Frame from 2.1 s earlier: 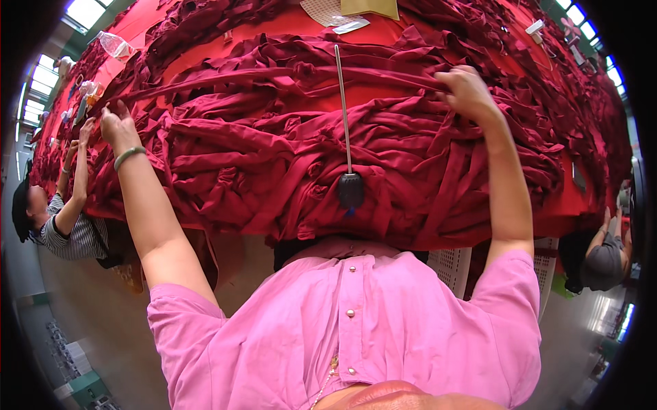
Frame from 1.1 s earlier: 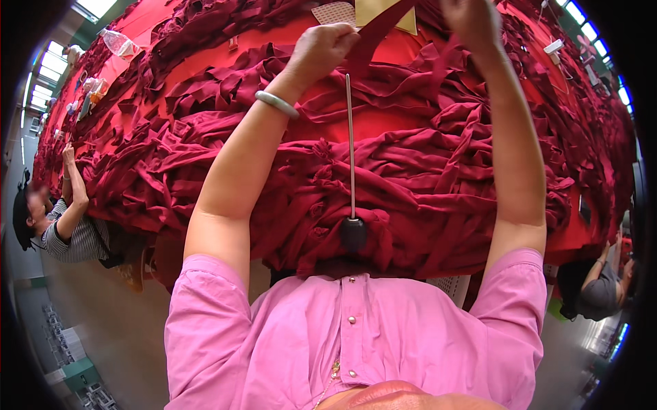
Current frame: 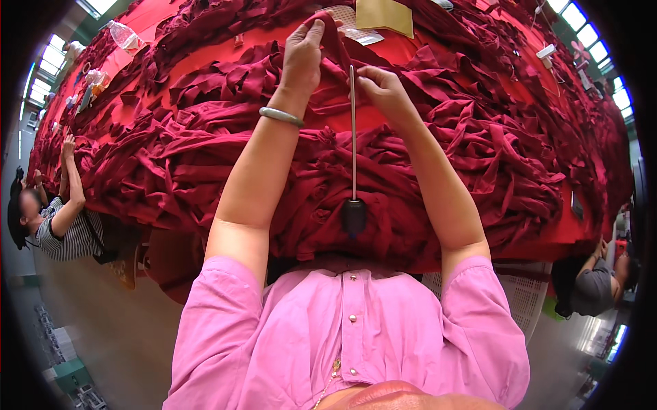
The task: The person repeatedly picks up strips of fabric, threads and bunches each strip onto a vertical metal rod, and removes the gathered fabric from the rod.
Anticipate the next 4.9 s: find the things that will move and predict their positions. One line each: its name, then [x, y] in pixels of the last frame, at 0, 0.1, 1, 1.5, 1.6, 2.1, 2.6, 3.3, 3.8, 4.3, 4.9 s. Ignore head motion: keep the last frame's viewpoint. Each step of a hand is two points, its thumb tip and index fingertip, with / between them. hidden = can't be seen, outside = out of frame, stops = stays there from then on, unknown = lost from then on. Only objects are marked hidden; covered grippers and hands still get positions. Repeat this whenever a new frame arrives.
dark red fabric strip: [335, 43] [336, 45] [358, 79] [347, 78] [347, 77] [352, 70] [345, 67] [347, 55] [345, 75] [349, 104] [349, 99]
left hand: [321, 21]/[333, 15] [323, 14]/[332, 9] [349, 76]/[353, 78] [350, 79]/[350, 80] [349, 72]/[346, 72] [344, 77]/[341, 75] [342, 73]/[346, 81] [350, 66]/[349, 47] [335, 82]/[343, 84] [346, 97]/[351, 108] [334, 97]/[345, 108]
right hand: [355, 78]/[351, 82] [359, 84]/[354, 86] [368, 68]/[355, 74] [357, 78]/[366, 80] [357, 71]/[367, 74] [360, 78]/[365, 83] [352, 61]/[362, 77] [376, 49]/[363, 68] [348, 82]/[358, 99] [346, 74]/[355, 93] [348, 91]/[356, 104]

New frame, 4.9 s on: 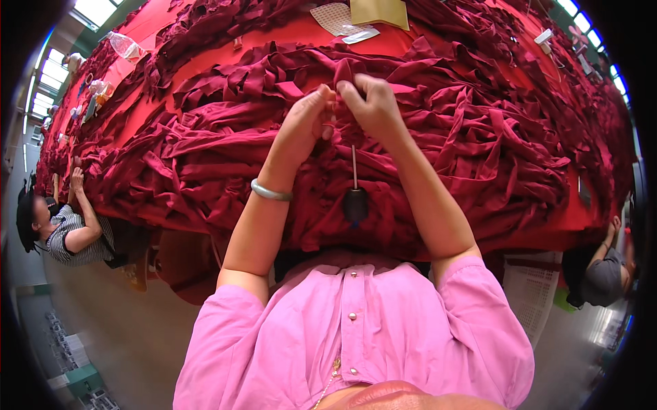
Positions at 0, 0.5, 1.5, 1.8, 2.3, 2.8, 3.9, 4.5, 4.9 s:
dark red fabric strip: [345, 92] [350, 77] [346, 93] [349, 95] [348, 93] [347, 71] [346, 88] [343, 66] [346, 88]
left hand: [330, 91]/[341, 102] [343, 121]/[341, 133] [332, 79]/[341, 86] [341, 109]/[343, 116] [331, 92]/[341, 102] outside/[352, 4] [325, 93]/[335, 112] [344, 110]/[344, 121] [340, 109]/[342, 113]
right hand: [343, 85]/[352, 98] [367, 10]/[349, 31] [342, 111]/[347, 121] [357, 48]/[347, 79] [343, 79]/[348, 95] [350, 107]/[352, 116] [342, 101]/[339, 106] outside [385, 31]/[399, 25]

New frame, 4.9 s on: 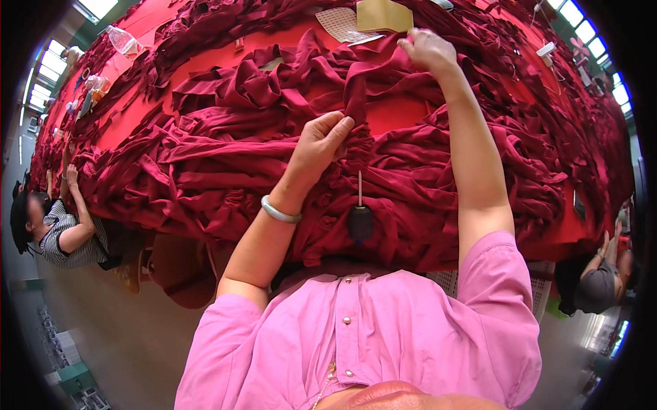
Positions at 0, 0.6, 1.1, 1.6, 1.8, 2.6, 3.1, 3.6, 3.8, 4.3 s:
left hand: [351, 122]/[353, 126] [348, 74]/[359, 84] [349, 103]/[349, 110] [345, 80]/[348, 88] [348, 108]/[348, 120] [348, 108]/[344, 110] [348, 109]/[346, 120] [345, 65]/[353, 64] [341, 78]/[349, 74] [346, 105]/[342, 114]
right hand: [398, 40]/[411, 35] [362, 20]/[379, 42] [363, 109]/[377, 129] [366, 112]/[381, 132] [371, 121]/[387, 139] [363, 114]/[379, 129] [367, 116]/[384, 134] [351, 95]/[354, 104] [349, 98]/[356, 107] [362, 114]/[374, 124]

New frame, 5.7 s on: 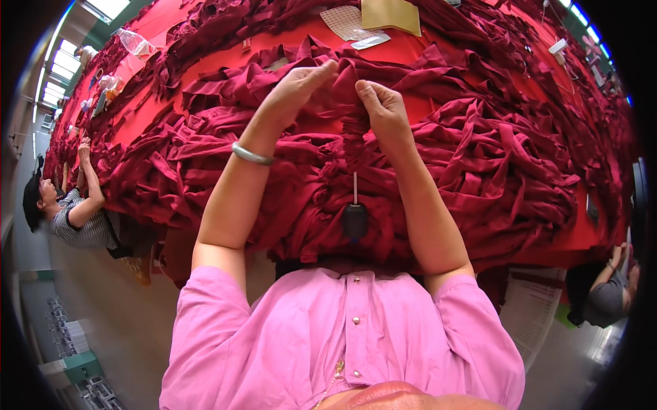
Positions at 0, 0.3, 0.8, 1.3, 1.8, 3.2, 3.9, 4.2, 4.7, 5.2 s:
dark red fabric strip: [349, 94] [340, 81] [348, 90] [342, 92] [342, 91] [344, 93] [343, 91] [343, 91] [345, 93] [338, 79]
left hand: [335, 66]/[340, 89] [312, 31]/[315, 36] [328, 53]/[338, 58] [298, 42]/[305, 45] [280, 41]/[284, 46] [314, 70]/[323, 75] [312, 51]/[317, 52] [306, 50]/[311, 52] [297, 52]/[301, 52] [247, 45]/[251, 32]
right hand: [358, 82]/[353, 102] [345, 101]/[340, 111] [393, 78]/[367, 98] [385, 79]/[359, 104] [381, 82]/[358, 104] [346, 105]/[351, 99] [349, 102]/[356, 108] [350, 102]/[356, 98] [365, 90]/[360, 94] [350, 105]/[352, 107]

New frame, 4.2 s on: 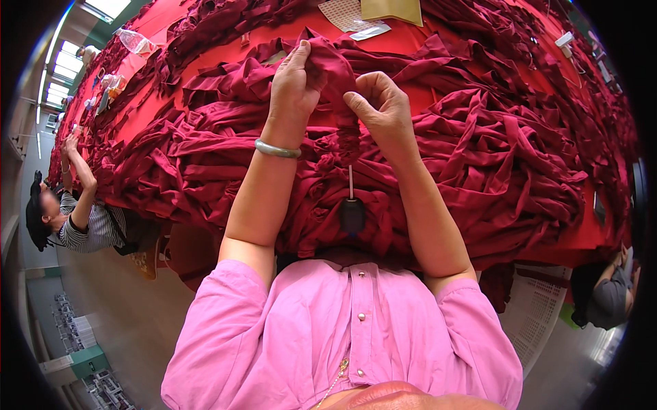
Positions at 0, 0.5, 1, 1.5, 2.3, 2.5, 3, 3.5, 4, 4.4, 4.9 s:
dark red fabric strip: [340, 82] [342, 85] [334, 70] [345, 87] [346, 83] [344, 83] [344, 90] [343, 89] [337, 47] [344, 76] [338, 66]
left hand: [302, 42]/[307, 44] [293, 44]/[297, 44] [241, 39]/[245, 26] [331, 70]/[321, 66] [335, 62]/[343, 64] [329, 64]/[333, 62] [331, 78]/[330, 84] [313, 58]/[324, 56] outside [318, 27]/[310, 44] [319, 29]/[324, 19]
right hand: [347, 94]/[353, 89] [363, 81]/[357, 85] [347, 96]/[349, 98] [348, 93]/[349, 94] [346, 95]/[357, 75] [348, 94]/[358, 80] [352, 104]/[361, 112] [347, 85]/[363, 104] [349, 94]/[364, 110] [351, 91]/[365, 109] [349, 90]/[360, 111]

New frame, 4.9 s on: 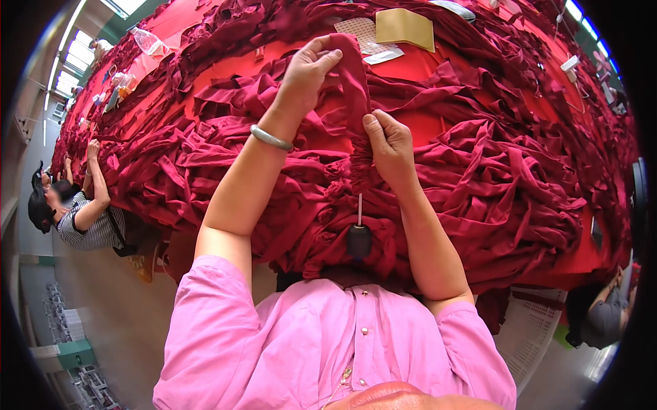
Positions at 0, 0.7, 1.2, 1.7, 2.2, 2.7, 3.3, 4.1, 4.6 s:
dark red fabric strip: [355, 92] [359, 110] [361, 115] [357, 111] [355, 101] [355, 93] [344, 84] [341, 176] [343, 185]
left hand: [339, 52]/[344, 42] [356, 87]/[362, 83] [355, 105]/[358, 100] [349, 98]/[365, 104] [332, 59]/[361, 57] [325, 50]/[356, 50] [275, 44]/[306, 32] [320, 294]/[327, 284] [318, 307]/[324, 299]

